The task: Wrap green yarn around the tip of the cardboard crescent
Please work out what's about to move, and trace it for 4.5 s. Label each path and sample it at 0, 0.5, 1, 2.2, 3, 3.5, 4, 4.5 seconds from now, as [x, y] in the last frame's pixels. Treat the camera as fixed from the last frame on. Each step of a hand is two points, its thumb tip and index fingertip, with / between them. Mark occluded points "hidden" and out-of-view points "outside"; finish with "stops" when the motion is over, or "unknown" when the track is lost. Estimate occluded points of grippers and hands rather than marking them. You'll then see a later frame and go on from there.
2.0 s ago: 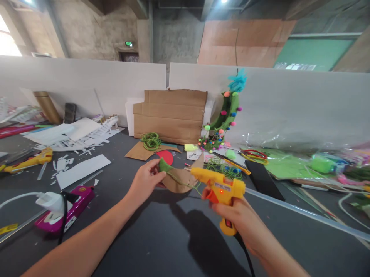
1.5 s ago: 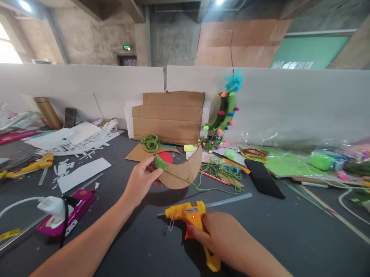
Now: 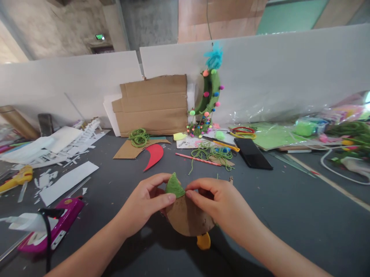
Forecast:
brown cardboard crescent with green tip: [188, 218] [189, 225] [188, 232] [187, 235] [168, 211] [181, 249] [181, 250] [180, 248]
green yarn strand: [179, 191] [179, 193] [176, 197] [175, 197] [170, 183] [170, 196] [173, 198] [175, 197]
left hand: [178, 194]/[181, 182] [174, 203]/[180, 191] [172, 206]/[176, 199] [174, 204]/[179, 198] [158, 179]/[160, 179] [169, 204]/[174, 202] [172, 207]/[174, 206] [180, 205]/[177, 201]
right hand: [189, 191]/[184, 196] [189, 194]/[187, 202] [187, 199]/[184, 206] [187, 200]/[185, 207] [194, 185]/[194, 188] [184, 208]/[182, 200] [183, 209]/[180, 212] [183, 205]/[184, 212]

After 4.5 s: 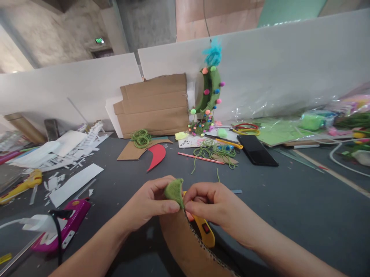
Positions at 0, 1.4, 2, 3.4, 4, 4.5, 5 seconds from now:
brown cardboard crescent with green tip: [184, 246] [177, 225] [153, 190] [150, 226] [151, 226] stops
yellow hot glue gun: [199, 221] [199, 221] [189, 206] [205, 196] [206, 195] [206, 194] [207, 188]
green yarn strand: [177, 197] [176, 188] [167, 180] [152, 174] stops
left hand: [183, 205]/[179, 200] [172, 190]/[179, 174] [148, 159]/[150, 154] [150, 182]/[163, 166] [149, 182]/[163, 166] [149, 182]/[163, 166] [149, 183]/[160, 158]
right hand: [186, 204]/[187, 212] [192, 192]/[189, 193] [189, 217]/[204, 223] [185, 202]/[189, 203] [188, 201]/[190, 202] [187, 201]/[189, 203] [190, 192]/[191, 190]

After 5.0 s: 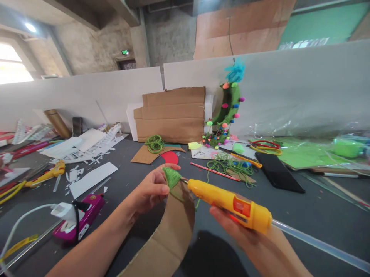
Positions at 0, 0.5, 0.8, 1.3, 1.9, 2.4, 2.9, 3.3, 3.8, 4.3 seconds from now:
brown cardboard crescent with green tip: [172, 235] [156, 189] [151, 179] [191, 246] [195, 250] [193, 255] [190, 254] [188, 252] [180, 243] [180, 247]
yellow hot glue gun: [231, 205] [214, 196] [204, 222] [221, 247] stops
green yarn strand: [174, 182] [166, 170] [170, 173] [191, 196] [196, 199] [200, 206] [200, 205] [204, 202] [197, 203] [196, 204]
left hand: [171, 191]/[180, 167] [157, 162]/[158, 160] [150, 157]/[152, 155] [190, 201]/[197, 188] [195, 208]/[201, 196] [194, 213]/[203, 202] [196, 212]/[203, 201] [189, 213]/[197, 208] [187, 208]/[190, 214] [186, 210]/[183, 215]
right hand: [212, 207]/[211, 204] [215, 209]/[214, 213] [208, 231]/[226, 250] [207, 216]/[203, 212] [212, 213]/[211, 217] [211, 207]/[215, 215] [210, 207]/[208, 213] [215, 204]/[217, 211] [206, 206]/[208, 212] [204, 209]/[209, 216]

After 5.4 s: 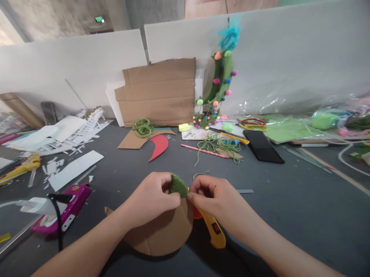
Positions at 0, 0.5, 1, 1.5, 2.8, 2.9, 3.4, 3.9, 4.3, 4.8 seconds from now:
brown cardboard crescent with green tip: [163, 232] [162, 233] [160, 233] [163, 237] [194, 166] [199, 170] [195, 220] [199, 216] [206, 207] [212, 211]
green yarn strand: [182, 189] [181, 188] [180, 188] [182, 190] [179, 174] [179, 176] [182, 190] [184, 188] [191, 178] [195, 175]
left hand: [175, 196]/[180, 198] [178, 191]/[180, 197] [177, 194]/[179, 197] [178, 199]/[179, 199] [182, 179]/[187, 155] [179, 179]/[187, 160] [181, 186]/[199, 177] [177, 185]/[195, 171] [187, 189]/[199, 173] [191, 183]/[201, 176]
right hand: [192, 194]/[195, 200] [188, 194]/[191, 202] [188, 192]/[192, 203] [190, 197]/[191, 206] [190, 188]/[190, 197] [187, 193]/[186, 199] [190, 196]/[192, 205] [197, 189]/[195, 189] [200, 182]/[201, 188] [202, 179]/[204, 188]

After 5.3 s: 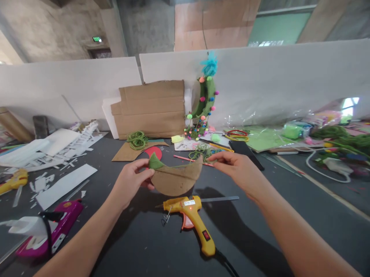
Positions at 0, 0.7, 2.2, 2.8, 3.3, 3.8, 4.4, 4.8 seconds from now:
brown cardboard crescent with green tip: [175, 180] [166, 169] [174, 181] stops
yellow hot glue gun: [191, 213] [187, 216] [199, 185] [193, 190] [195, 187] [195, 189] [197, 186] [202, 180]
green yarn strand: [176, 165] [164, 161] [161, 166] stops
left hand: [157, 169]/[160, 164] [151, 164]/[152, 160] [158, 170]/[162, 161] [159, 171]/[163, 165] stops
right hand: [214, 161]/[209, 160] [198, 208]/[178, 203] [189, 189]/[192, 194] [185, 193]/[190, 201] [184, 190]/[185, 193] [184, 191]/[185, 196] [186, 189]/[184, 190] [191, 182]/[193, 185]

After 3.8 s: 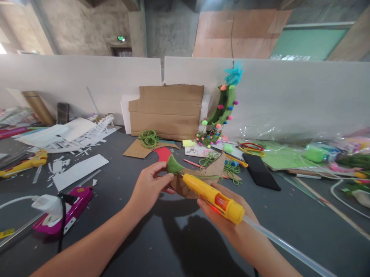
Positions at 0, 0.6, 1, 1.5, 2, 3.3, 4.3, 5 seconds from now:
brown cardboard crescent with green tip: [189, 189] [190, 189] [190, 187] [169, 163] [194, 183] [205, 223] [206, 238] [205, 237]
yellow hot glue gun: [214, 199] [216, 197] [222, 191] [194, 204] [211, 218] stops
green yarn strand: [176, 168] [177, 168] [177, 168] [169, 172] [183, 179] [195, 192] [193, 193] [192, 192]
left hand: [176, 175]/[179, 169] [176, 175]/[179, 169] [175, 175]/[179, 167] [156, 159]/[156, 157] [177, 174]/[178, 168] [190, 196]/[198, 187] [193, 192]/[196, 186] [194, 195]/[193, 191]
right hand: [201, 199]/[202, 204] [203, 197]/[200, 198] [209, 191]/[210, 194] [194, 218]/[192, 219] [202, 194]/[204, 195] [205, 196]/[201, 202] [201, 199]/[200, 208] [199, 199]/[199, 209]

